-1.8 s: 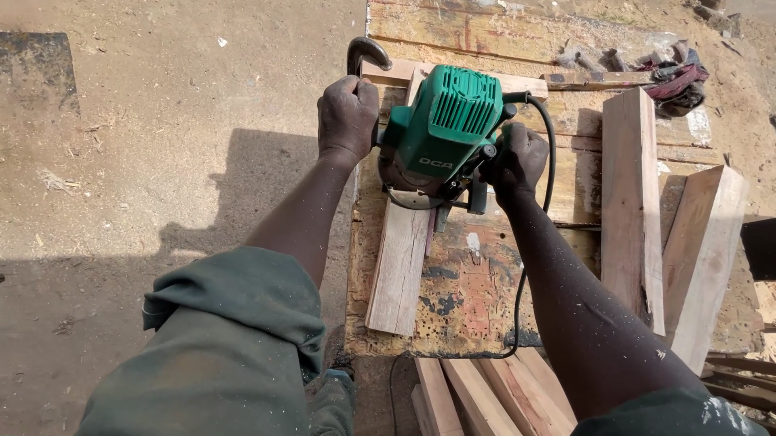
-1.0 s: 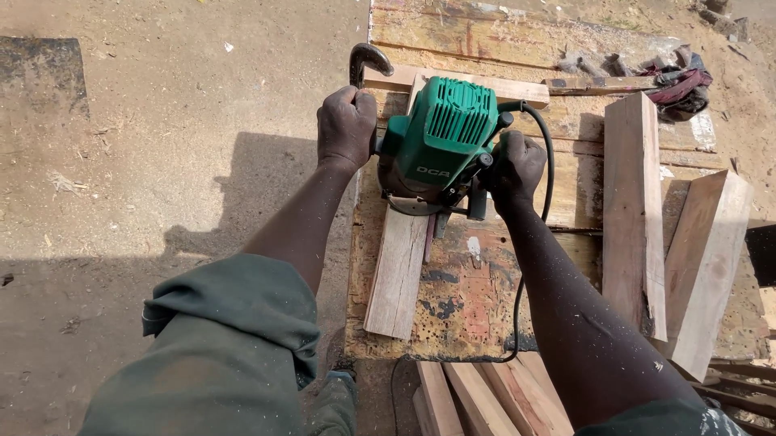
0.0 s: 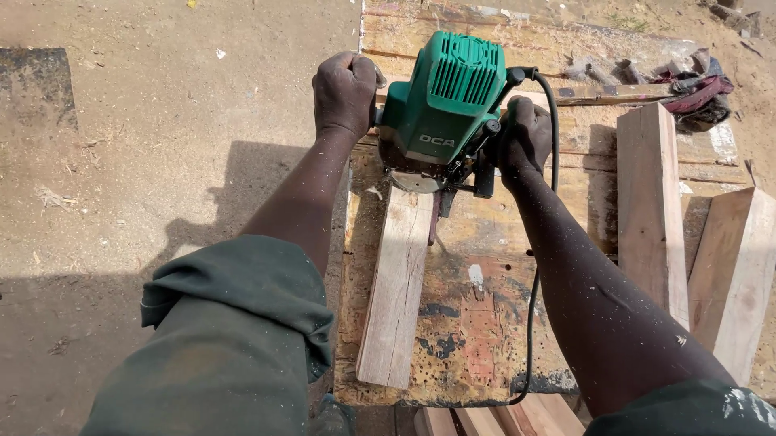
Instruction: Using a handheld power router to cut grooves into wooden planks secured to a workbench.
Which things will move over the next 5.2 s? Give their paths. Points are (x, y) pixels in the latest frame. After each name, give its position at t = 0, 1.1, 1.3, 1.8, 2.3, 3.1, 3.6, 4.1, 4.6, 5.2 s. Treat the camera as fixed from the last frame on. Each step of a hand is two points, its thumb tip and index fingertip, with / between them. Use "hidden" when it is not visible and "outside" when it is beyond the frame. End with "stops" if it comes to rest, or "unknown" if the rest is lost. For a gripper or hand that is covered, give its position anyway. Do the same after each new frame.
green power router: (444, 111) (446, 99) (438, 116) (445, 157) (476, 170) (485, 198) (465, 155) (453, 135) (447, 145) (448, 120)
left hand: (361, 63)/(376, 82) (362, 48)/(364, 75) (351, 66)/(356, 91) (342, 104)/(354, 122) (339, 77)/(348, 103) (347, 74)/(350, 96) (338, 78)/(347, 102) (358, 87)/(350, 114) (359, 93)/(351, 118) (364, 72)/(365, 94)
right hand: (514, 107)/(516, 127) (514, 84)/(520, 105) (505, 104)/(501, 125) (509, 140)/(502, 156) (553, 210)/(550, 211) (521, 175)/(521, 178) (513, 221)/(515, 227) (524, 191)/(526, 207) (523, 140)/(523, 160) (523, 113)/(523, 134)

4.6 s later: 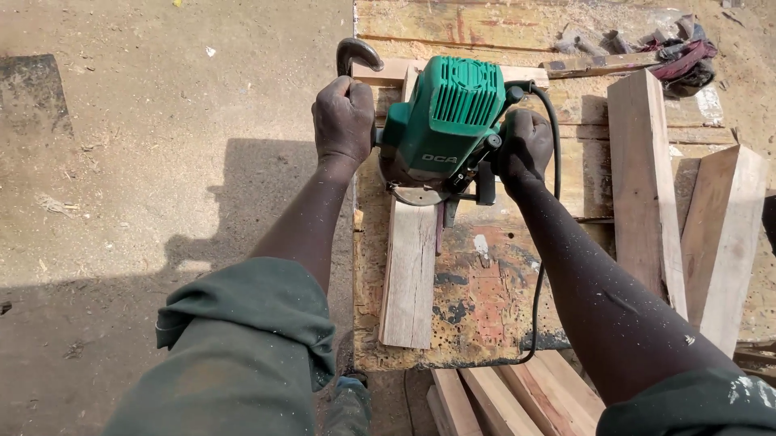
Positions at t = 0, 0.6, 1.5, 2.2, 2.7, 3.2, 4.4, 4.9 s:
green power router: (444, 130) (443, 105) (443, 103) (444, 96) (449, 89) (452, 79) (449, 110) (428, 159)
left hand: (356, 84)/(350, 109) (359, 63)/(362, 85) (360, 62)/(360, 86) (356, 61)/(357, 84) (350, 64)/(369, 73) (367, 49)/(386, 62) (352, 71)/(362, 90) (331, 114)/(350, 122)
right hand: (516, 120)/(516, 139) (514, 94)/(515, 114) (515, 93)/(511, 112) (505, 81)/(521, 86) (502, 78)/(507, 79) (500, 69)/(493, 65) (507, 86)/(523, 91) (493, 146)/(484, 158)

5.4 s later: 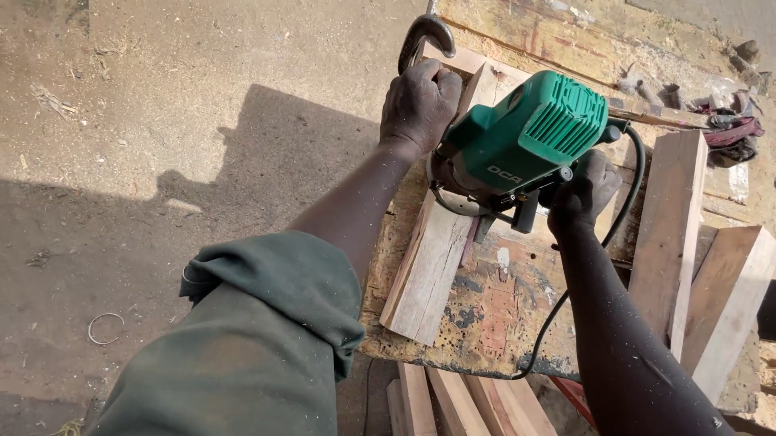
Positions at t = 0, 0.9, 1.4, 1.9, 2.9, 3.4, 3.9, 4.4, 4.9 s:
green power router: (521, 145) (514, 139) (527, 105) (530, 90) (536, 76) (537, 73) (536, 110) (548, 216) (569, 217)
left hand: (443, 74)/(430, 95) (443, 70)/(429, 90) (457, 37)/(445, 60) (456, 29)/(455, 46) (455, 18)/(465, 43) outside/(469, 11) (477, 7)/(471, 38) (463, 122)/(453, 156) (492, 133)/(490, 164)
right hand: (590, 155)/(586, 171) (583, 150)/(575, 168) (593, 118)/(580, 130) (570, 94)/(573, 101) (583, 85)/(578, 90) (599, 80)/(595, 89) (605, 120)/(589, 131) (637, 205)/(617, 223) (635, 209)/(636, 243)

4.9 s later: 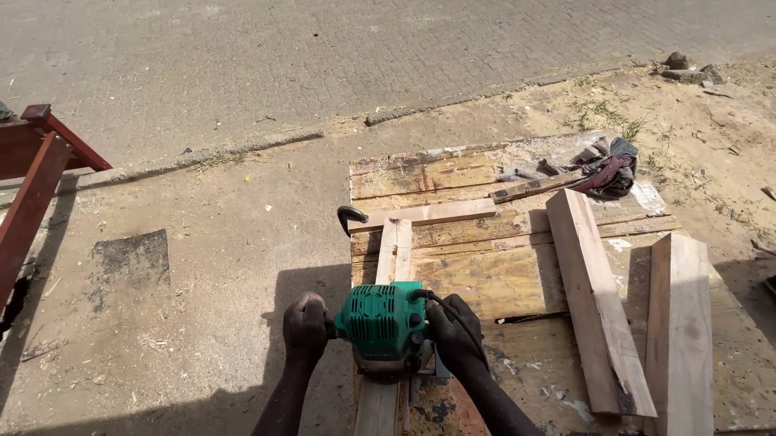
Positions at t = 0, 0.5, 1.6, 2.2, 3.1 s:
green power router: (384, 327) (376, 325) (452, 389) (445, 374) (437, 376)
grooved wooden plank: (394, 260) (394, 260) (374, 324) (353, 334) (357, 334)
left hand: (316, 304)/(323, 318) (311, 302)/(320, 318) (354, 388)/(341, 353) (320, 369)/(334, 385) (333, 369)/(326, 393)
right hand: (429, 305)/(445, 324) (416, 314)/(431, 320) (473, 386)/(487, 387) (450, 363)/(478, 370) (449, 365)/(474, 372)

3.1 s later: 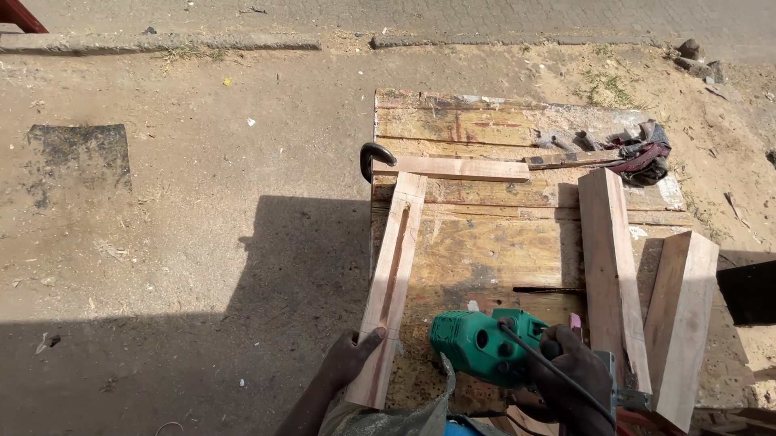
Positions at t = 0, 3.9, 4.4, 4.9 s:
wooden plank with dark knot: (612, 279) (536, 223) (423, 261) (433, 285)
left hand: (383, 328)/(367, 348) (584, 253)/(581, 206) (449, 292)/(463, 291) (443, 319)/(465, 316)

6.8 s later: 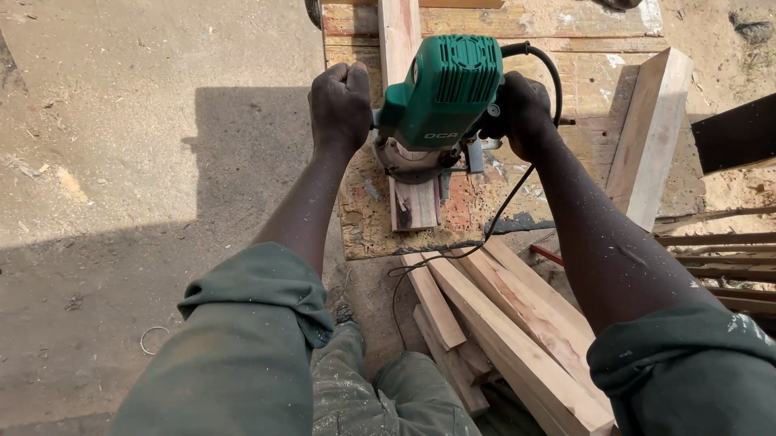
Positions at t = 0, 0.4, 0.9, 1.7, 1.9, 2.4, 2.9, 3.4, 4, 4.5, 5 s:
green power router: (439, 104) (446, 110) (448, 138) (445, 137) (441, 130) (437, 108) (439, 97) (436, 91) (428, 83) (427, 72) (431, 61)
left hand: (357, 65)/(354, 98) (361, 76)/(358, 104) (363, 105)/(366, 134) (363, 104)/(361, 132) (359, 100)/(365, 119) (358, 81)/(361, 101) (354, 65)/(362, 83) (342, 68)/(362, 79) (345, 51)/(363, 59) (351, 40)/(365, 51) (351, 35)/(356, 47)
right hand: (499, 80)/(492, 101) (506, 86)/(498, 110) (512, 117)/(505, 146) (508, 115)/(506, 140) (504, 104)/(492, 137) (497, 82)/(494, 113) (483, 75)/(483, 92) (470, 75)/(455, 68) (461, 63)/(442, 48) (464, 55)/(440, 41) (472, 47)/(455, 37)

